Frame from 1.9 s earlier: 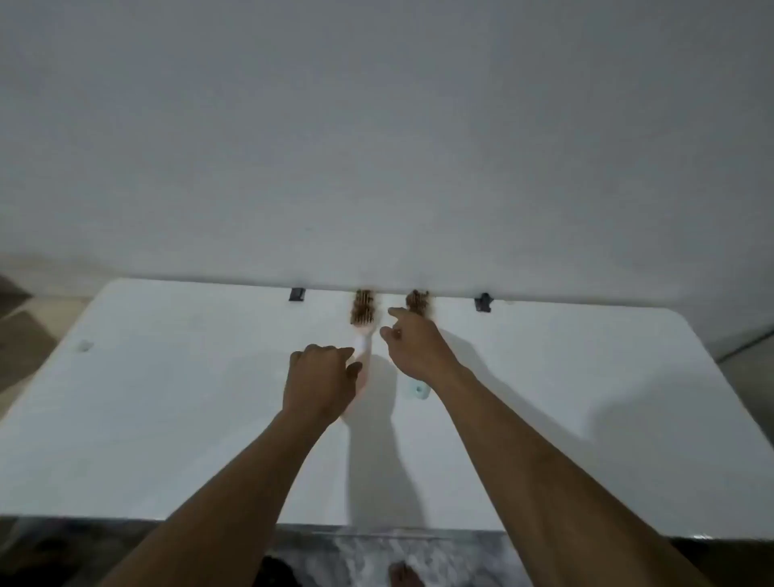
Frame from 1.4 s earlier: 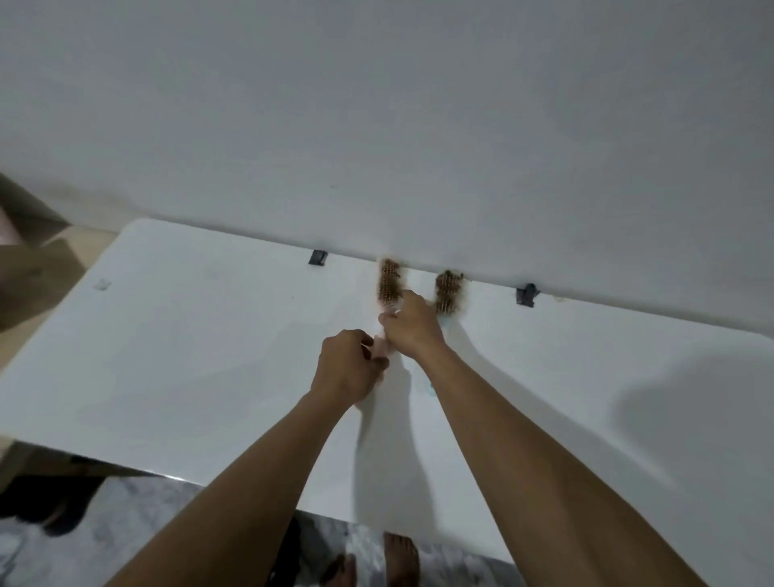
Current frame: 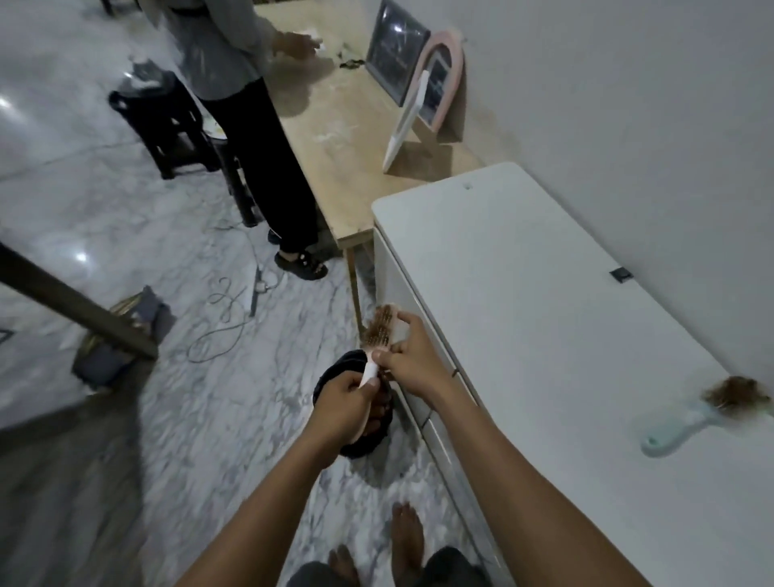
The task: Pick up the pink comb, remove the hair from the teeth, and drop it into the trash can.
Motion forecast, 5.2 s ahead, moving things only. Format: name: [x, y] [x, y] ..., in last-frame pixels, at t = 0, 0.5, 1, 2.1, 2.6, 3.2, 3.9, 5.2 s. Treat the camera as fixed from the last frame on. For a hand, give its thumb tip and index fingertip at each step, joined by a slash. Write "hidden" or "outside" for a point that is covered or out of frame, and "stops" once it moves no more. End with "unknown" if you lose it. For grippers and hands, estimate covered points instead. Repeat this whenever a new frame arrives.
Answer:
pink hairbrush: [376, 347] [327, 337] [310, 349] [252, 330] [296, 360] [309, 362] [302, 359] [266, 350]
clump of brown hair: [380, 326] [330, 318] [312, 330] [247, 310] [295, 340] [311, 344] [302, 340] [264, 330]
left hand: [375, 378]/[381, 392] [327, 368]/[329, 355] [310, 378]/[312, 369] [262, 356]/[260, 349] [299, 384]/[296, 377] [311, 385]/[308, 371] [304, 386]/[302, 372] [271, 373]/[264, 366]
right hand: [373, 354]/[394, 314] [346, 296]/[350, 298] [336, 301]/[330, 304] [362, 363]/[359, 367] [346, 343]/[340, 347] [312, 317]/[312, 316] [315, 315]/[307, 316] [345, 343]/[341, 345]

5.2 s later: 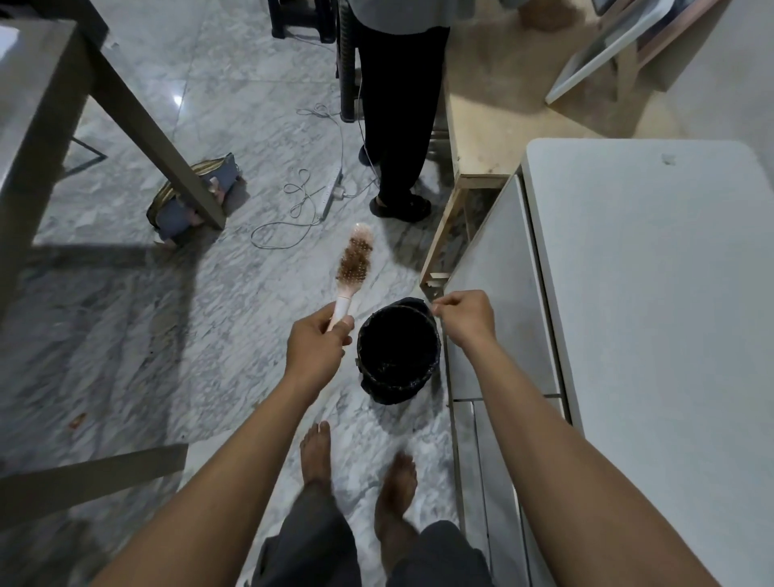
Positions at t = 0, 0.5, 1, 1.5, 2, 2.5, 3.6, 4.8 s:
pink hairbrush: [348, 284] [378, 310] [381, 310] [386, 308] [387, 307] [387, 302] [373, 289] [386, 290]
clump of brown hair: [354, 261] [385, 289] [388, 291] [394, 289] [396, 289] [395, 282] [375, 271] [390, 272]
left hand: [347, 315]/[340, 300] [373, 340]/[372, 326] [375, 343]/[374, 323] [379, 339]/[383, 324] [379, 337]/[383, 317] [379, 332]/[381, 317] [367, 324]/[369, 312] [380, 322]/[380, 308]
right hand: [434, 308]/[430, 309] [414, 282]/[410, 279] [411, 272]/[406, 278] [418, 267]/[415, 275] [413, 270]/[409, 264] [425, 258]/[420, 264] [419, 270]/[411, 268] [429, 294]/[419, 264]

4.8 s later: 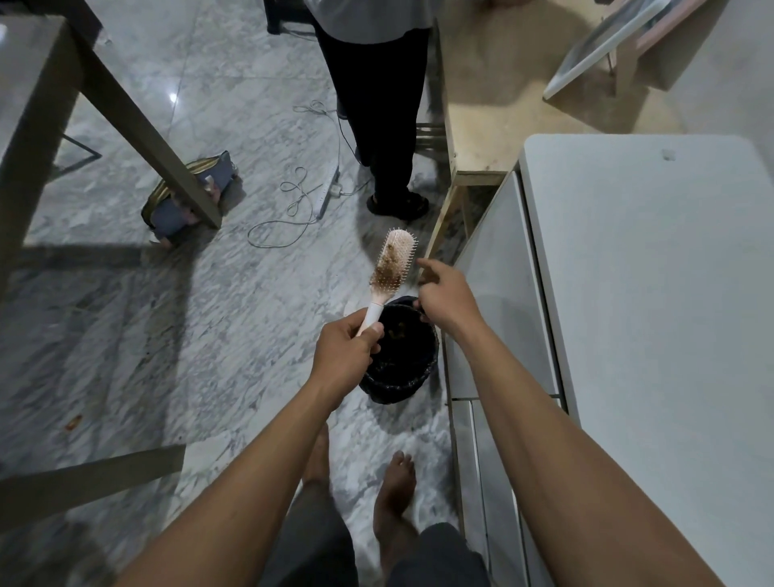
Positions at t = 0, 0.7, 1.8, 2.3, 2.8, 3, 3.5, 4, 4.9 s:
pink hairbrush: [382, 289] [378, 286] [386, 293] [388, 294] [384, 290] [382, 286] [357, 287] [340, 272] [357, 261]
clump of brown hair: [386, 271] [380, 268] [393, 278] [395, 278] [389, 273] [386, 267] [358, 270] [340, 255] [356, 244]
left hand: [376, 322]/[376, 307] [375, 319]/[376, 301] [377, 327]/[385, 310] [377, 327]/[381, 305] [377, 326]/[386, 308] [378, 321]/[387, 306] [356, 321]/[361, 313] [343, 306]/[338, 295] [358, 297]/[361, 288]
right hand: [426, 293]/[416, 262] [384, 274]/[390, 271] [416, 247]/[410, 257] [408, 252]/[408, 263] [415, 251]/[413, 240] [389, 266]/[396, 257] [440, 233]/[435, 226] [484, 227]/[477, 224] [398, 267]/[398, 271]

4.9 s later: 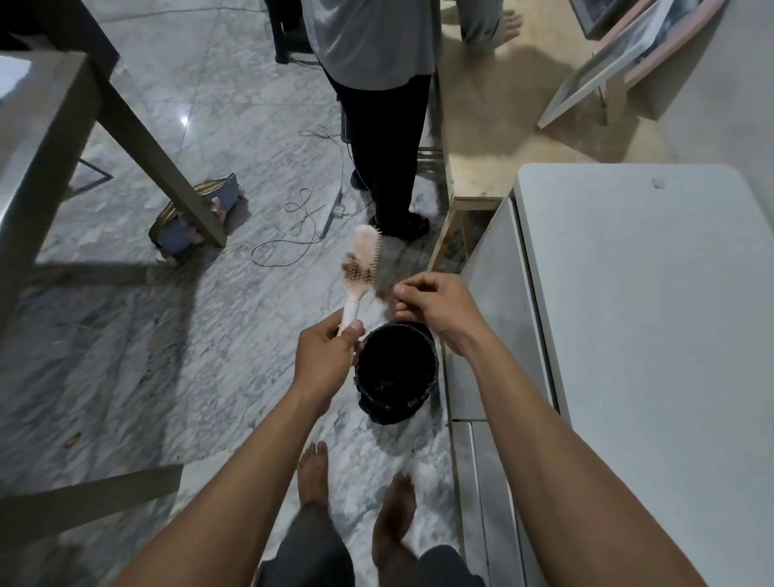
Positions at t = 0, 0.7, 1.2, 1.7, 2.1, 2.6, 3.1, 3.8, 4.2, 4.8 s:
pink hairbrush: [356, 286] [362, 285] [353, 292] [328, 261] [360, 293] [363, 304] [384, 307] [388, 315] stops
clump of brown hair: [356, 270] [364, 269] [354, 276] [326, 246] [360, 277] [364, 287] [385, 290] [395, 300] [389, 298] [397, 302]
left hand: [357, 321]/[360, 312] [360, 320]/[363, 310] [353, 325]/[353, 313] [337, 301]/[344, 295] [359, 330]/[366, 325] [363, 337]/[369, 331] [381, 342]/[380, 324] [381, 348]/[386, 331] [375, 345]/[380, 327] [375, 346]/[377, 332]
right hand: [396, 291]/[396, 296] [411, 303]/[400, 307] [397, 294]/[406, 314] [425, 353]/[436, 368] [419, 340]/[416, 333] [427, 324]/[420, 322] [395, 291]/[403, 287] [408, 279]/[402, 292] [394, 297]/[388, 294] [413, 279]/[408, 287]

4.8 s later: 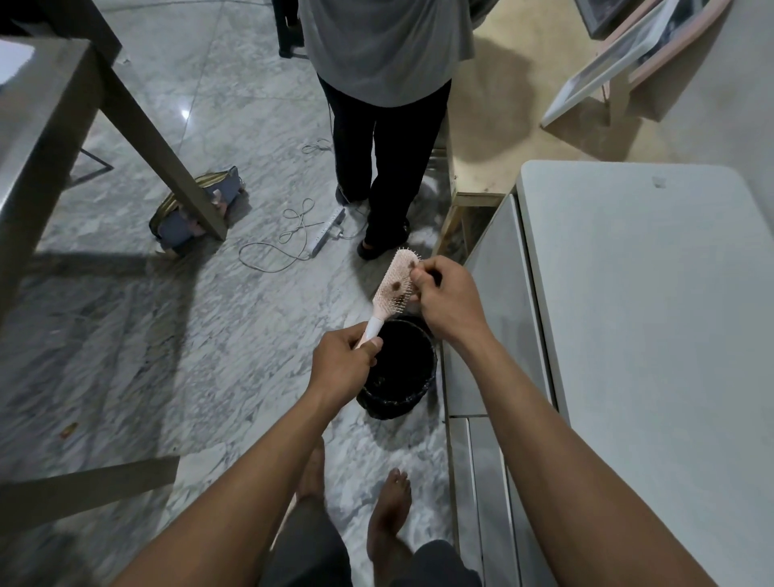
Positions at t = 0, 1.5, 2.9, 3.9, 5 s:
pink hairbrush: [385, 306] [381, 293] [367, 293] [363, 305] [364, 307]
left hand: [376, 337]/[378, 323] [375, 326]/[377, 310] [364, 326]/[367, 316] [358, 336]/[362, 327] [360, 338]/[363, 328]
right hand: [414, 271]/[409, 278] [397, 281]/[400, 283] [403, 287]/[412, 313] [413, 325]/[407, 320] [432, 290]/[429, 300]

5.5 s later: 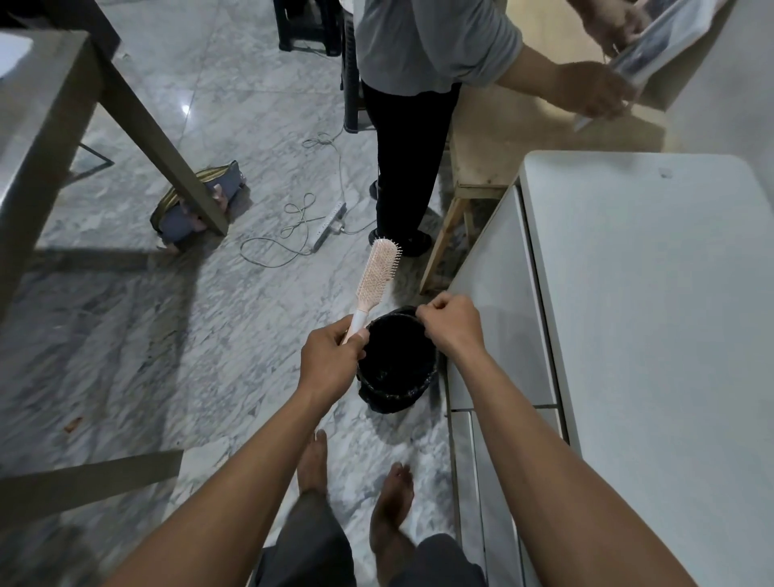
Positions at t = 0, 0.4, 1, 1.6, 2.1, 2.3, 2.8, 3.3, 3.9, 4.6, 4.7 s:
pink hairbrush: [368, 297] [377, 296] [379, 295] [380, 296] [357, 288] [371, 283] [380, 297] [391, 309] [400, 304] stops
left hand: [363, 328]/[364, 315] [373, 332]/[374, 313] [372, 329]/[371, 309] [372, 327]/[375, 309] [356, 319]/[357, 306] [367, 318]/[372, 304] [374, 330]/[374, 313] [382, 341]/[393, 328] [385, 336]/[390, 315] stops
right hand: [423, 312]/[429, 324] [397, 282]/[396, 283] [415, 271]/[411, 280] [435, 235]/[436, 235] [445, 292]/[445, 298] [426, 327]/[425, 333] [435, 297]/[428, 287] [399, 291]/[396, 285] [418, 274]/[414, 273] [432, 266]/[429, 275] [429, 265]/[429, 264]

